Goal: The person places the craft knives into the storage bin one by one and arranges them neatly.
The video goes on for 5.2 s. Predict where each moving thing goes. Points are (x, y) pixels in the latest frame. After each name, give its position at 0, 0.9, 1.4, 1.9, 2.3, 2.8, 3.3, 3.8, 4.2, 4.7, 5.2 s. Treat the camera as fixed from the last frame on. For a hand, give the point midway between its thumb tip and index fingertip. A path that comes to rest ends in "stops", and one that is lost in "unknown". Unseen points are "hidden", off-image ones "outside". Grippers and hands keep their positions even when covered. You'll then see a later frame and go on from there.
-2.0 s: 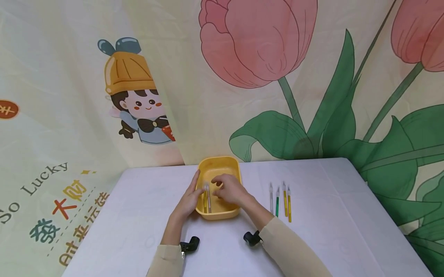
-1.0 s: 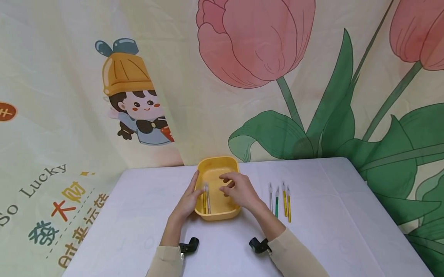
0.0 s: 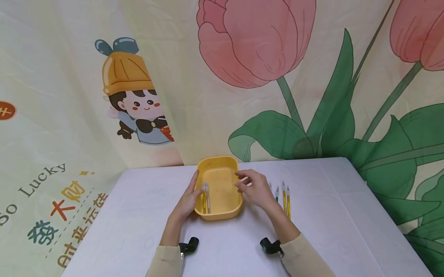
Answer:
right hand: (224, 179) (236, 177) (245, 177) (255, 175) (265, 176) (269, 179) (271, 183) (272, 187) (272, 188) (274, 189) (271, 192)

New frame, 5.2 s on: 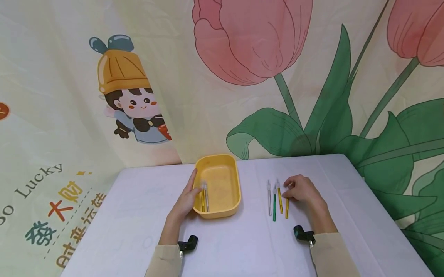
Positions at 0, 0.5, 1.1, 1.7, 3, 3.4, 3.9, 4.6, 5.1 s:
gold craft knife: (288, 202) (292, 202) (294, 194) (291, 183) (272, 174) (264, 175) (259, 175) (250, 179) (242, 181)
right hand: (270, 190) (273, 188) (275, 183) (274, 175) (256, 174) (248, 173) (244, 171) (235, 175) (228, 177)

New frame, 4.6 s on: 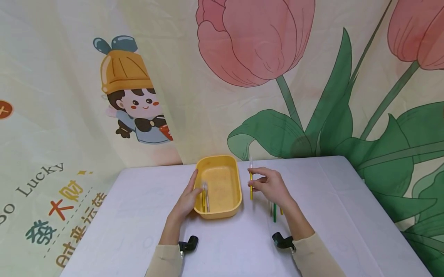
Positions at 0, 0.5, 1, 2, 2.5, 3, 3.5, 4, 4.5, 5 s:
gold craft knife: (251, 180) (244, 181) (236, 184) (224, 188) (220, 191) (215, 193) (213, 195) (212, 196) stops
right hand: (236, 176) (229, 178) (221, 181) (209, 185) (205, 188) (201, 189) (199, 190) (197, 191) stops

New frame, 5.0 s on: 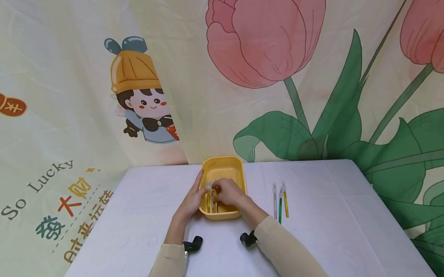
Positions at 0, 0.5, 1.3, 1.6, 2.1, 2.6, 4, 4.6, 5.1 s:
right hand: (201, 193) (201, 192) (202, 190) (202, 188) (206, 186) (209, 184) (229, 176) (242, 172) (250, 172)

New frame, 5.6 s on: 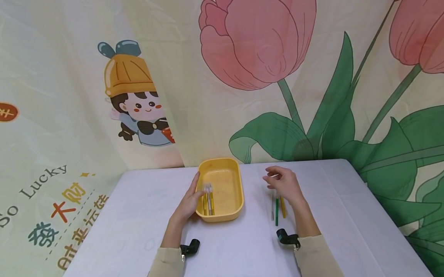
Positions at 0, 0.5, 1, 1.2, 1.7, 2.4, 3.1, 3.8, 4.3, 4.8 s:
gold craft knife: (282, 203) (282, 203) (282, 203) (282, 203) (282, 203) (280, 201) (285, 201) (287, 201) (291, 200) (291, 198)
right hand: (252, 173) (259, 175) (264, 176) (265, 178) (266, 182) (266, 189) (267, 189) (269, 190) (272, 188) (273, 187)

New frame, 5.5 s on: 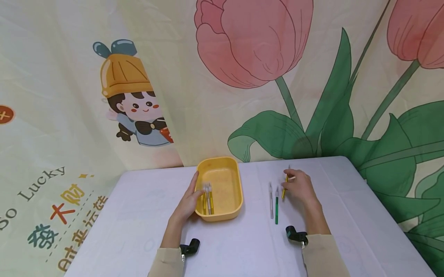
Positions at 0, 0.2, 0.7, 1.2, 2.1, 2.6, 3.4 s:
gold craft knife: (286, 183) (283, 181) (276, 177) (271, 176) (260, 175) (254, 175) (245, 178)
right hand: (270, 177) (268, 175) (260, 173) (255, 172) (245, 171) (240, 173) (230, 176)

